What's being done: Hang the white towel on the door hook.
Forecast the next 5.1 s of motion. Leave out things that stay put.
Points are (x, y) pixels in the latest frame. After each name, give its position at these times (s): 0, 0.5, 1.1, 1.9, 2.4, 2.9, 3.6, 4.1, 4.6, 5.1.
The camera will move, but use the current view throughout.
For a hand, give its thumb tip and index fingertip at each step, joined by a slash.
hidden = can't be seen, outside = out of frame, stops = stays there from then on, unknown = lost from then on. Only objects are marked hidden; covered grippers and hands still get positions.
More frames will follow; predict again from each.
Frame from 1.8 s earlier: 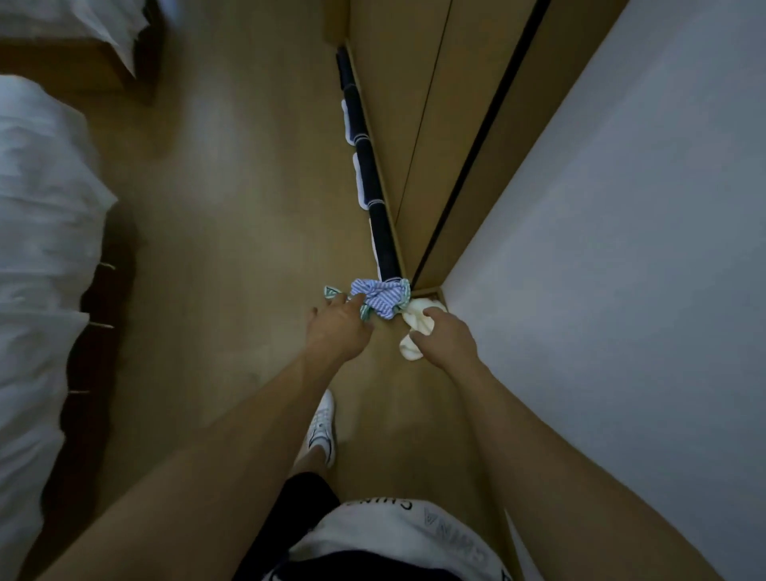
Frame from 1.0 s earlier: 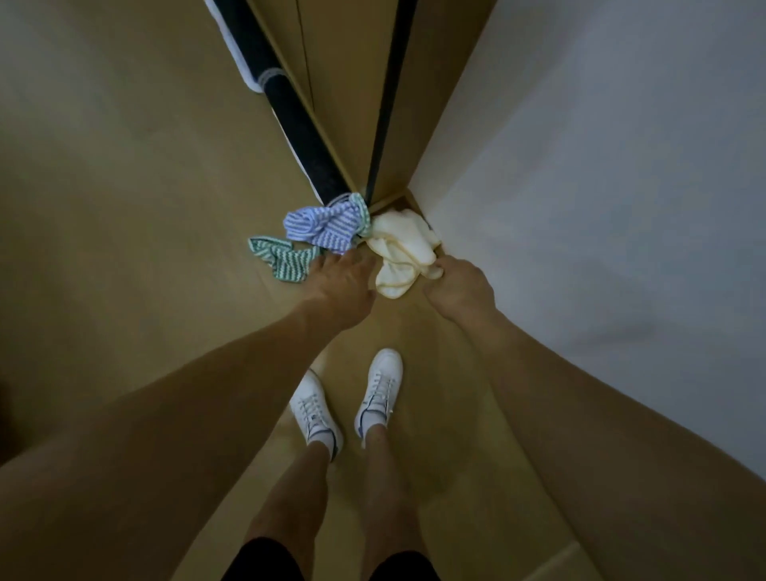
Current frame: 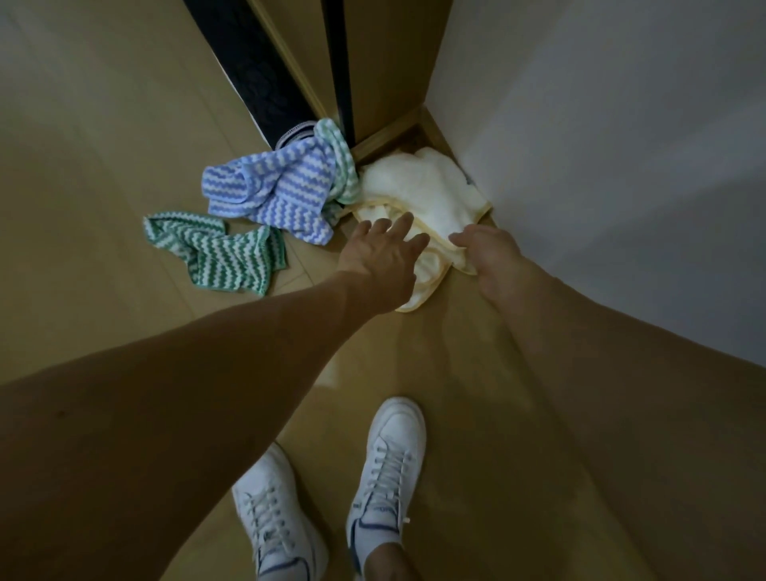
white towel with yellow trim and bear logo: (425, 192) (456, 181) hidden hidden hidden hidden hidden hidden hidden hidden
left hand: (416, 270)/(426, 225) (437, 219)/(428, 156) unknown
right hand: (444, 237)/(460, 228) (479, 206)/(474, 169) unknown

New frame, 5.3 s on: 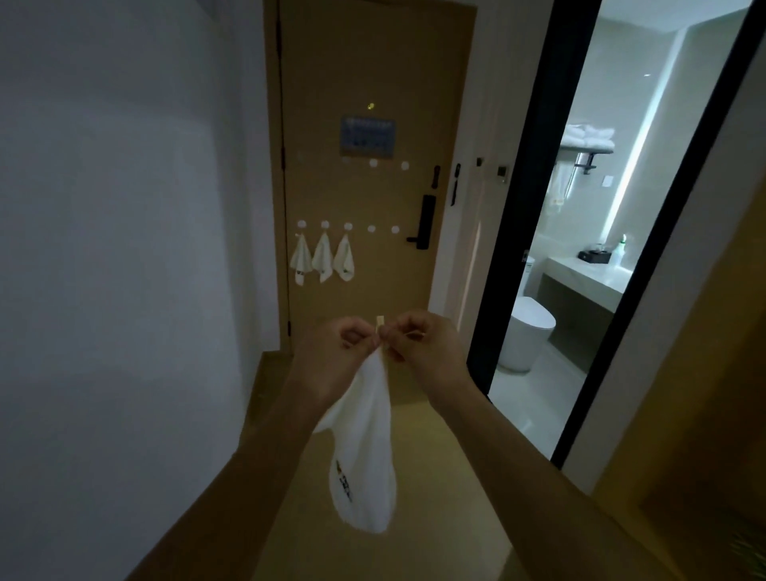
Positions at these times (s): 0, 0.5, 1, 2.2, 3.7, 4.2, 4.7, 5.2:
white towel with yellow trim and bear logo: (361, 441) (366, 329) (375, 279) (366, 244) (368, 244) (371, 249) (372, 254) (367, 241)
left hand: (379, 336)/(381, 337) (362, 261)/(362, 264) (376, 236)/(375, 241) (367, 216)/(367, 217) (368, 226)/(368, 229) (369, 231)/(369, 236) (367, 240)/(365, 240) (361, 230)/(360, 229)
right hand: (384, 329)/(381, 337) (377, 262)/(375, 264) (379, 240)/(378, 243) (371, 219)/(370, 222) (374, 230)/(373, 229) (375, 236)/(373, 236) (373, 243)/(373, 243) (369, 227)/(370, 226)

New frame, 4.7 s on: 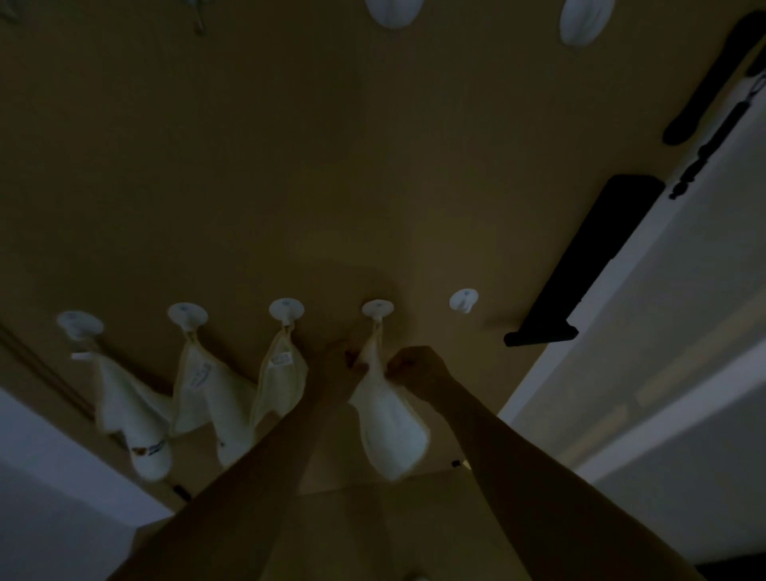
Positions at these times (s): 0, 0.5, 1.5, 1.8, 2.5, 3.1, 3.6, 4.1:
white towel with yellow trim and bear logo: (387, 419) (370, 408) (398, 424) (398, 424) hidden hidden hidden hidden
left hand: (365, 364)/(357, 366) (340, 351)/(336, 333) outside/(119, 576) unknown
right hand: (389, 375)/(387, 376) (373, 338)/(374, 324) (234, 573)/(231, 485) outside unknown

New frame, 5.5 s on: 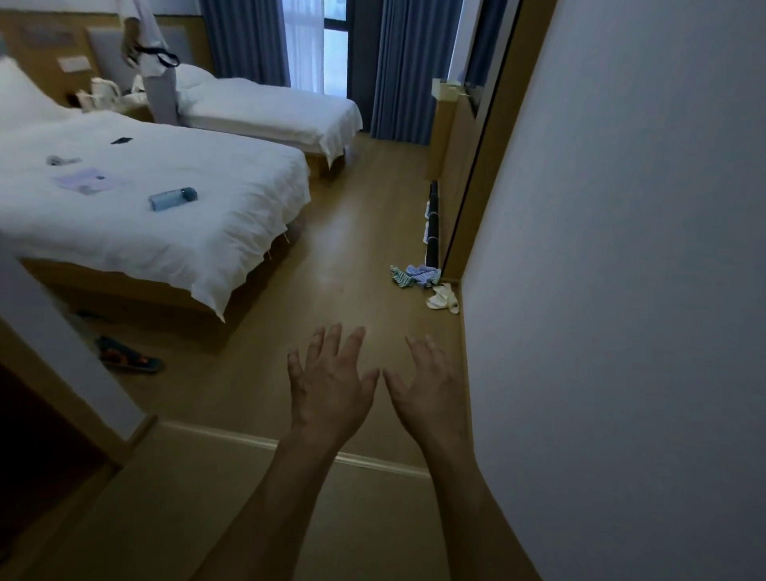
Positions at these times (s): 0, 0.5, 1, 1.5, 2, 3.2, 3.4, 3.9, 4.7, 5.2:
white towel with yellow trim and care label: (443, 298) (443, 298) (443, 298) (443, 298) (443, 298) (443, 298) (443, 298) (444, 297) (450, 239) (466, 181)
left hand: (376, 361)/(358, 319) (378, 251)/(371, 228) (380, 214)/(376, 198) (397, 178)/(393, 168) (427, 187)/(426, 179) (437, 252)/(439, 249) (436, 268)/(437, 266) (436, 280)/(439, 278) (451, 228)/(458, 224) (474, 155)/(472, 157)
right hand: (387, 364)/(410, 331) (385, 261)/(405, 244) (387, 220)/(406, 209) (408, 184)/(417, 179) (440, 192)/(450, 190) (447, 253)/(452, 257) (444, 271)/(449, 274) (437, 292)/(446, 296) (459, 224)/(456, 221) (480, 156)/(478, 150)

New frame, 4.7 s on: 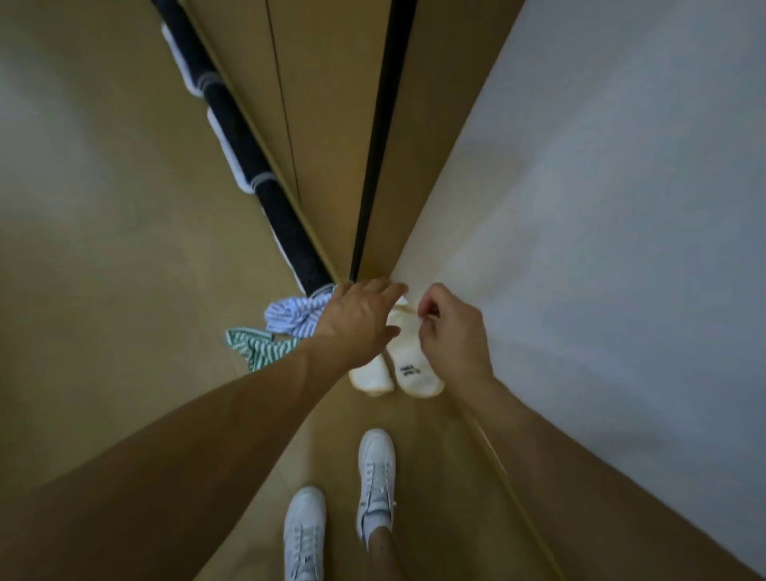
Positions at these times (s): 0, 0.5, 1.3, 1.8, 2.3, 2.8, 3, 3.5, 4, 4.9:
white towel with yellow trim and care label: (409, 353) (695, 432) hidden hidden hidden hidden hidden hidden hidden hidden

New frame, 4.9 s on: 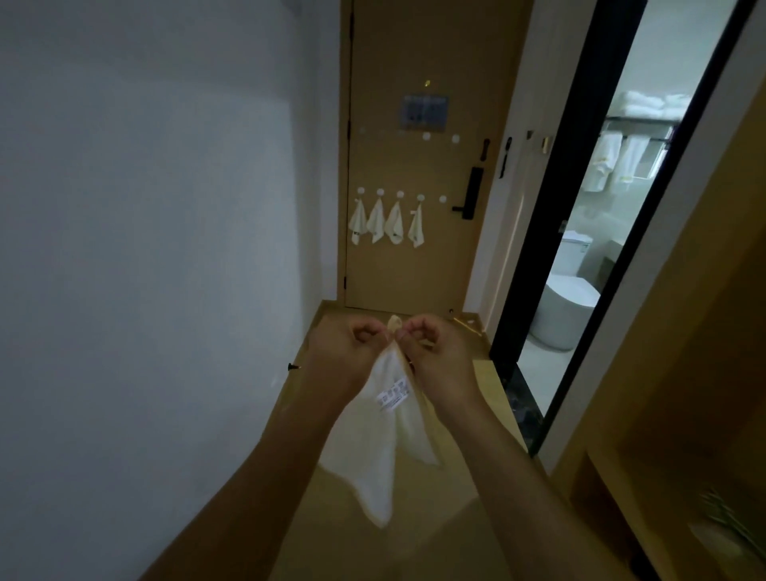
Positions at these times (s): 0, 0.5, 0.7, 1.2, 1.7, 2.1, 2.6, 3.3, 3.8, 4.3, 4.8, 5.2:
white towel with yellow trim and care label: (375, 431) (388, 320) (382, 288) (391, 259) (412, 230) (422, 223) (424, 206) (437, 207) (441, 210) (442, 215) (438, 215) (438, 204)
left hand: (388, 332)/(394, 337) (395, 256)/(396, 260) (390, 237)/(391, 240) (398, 220)/(399, 222) (415, 202)/(414, 203) (423, 199)/(423, 200) (430, 185)/(427, 188) (438, 189)/(438, 192) (441, 195)/(441, 195) (440, 200)/(439, 206) (433, 201)/(433, 204) (430, 190)/(427, 189)
right hand: (395, 328)/(398, 336) (405, 257)/(405, 259) (400, 240)/(400, 241) (404, 222)/(405, 223) (420, 202)/(420, 204) (429, 198)/(428, 199) (430, 188)/(430, 190) (443, 190)/(443, 192) (446, 196)/(445, 196) (447, 203)/(446, 205) (447, 200)/(447, 204) (438, 190)/(439, 190)

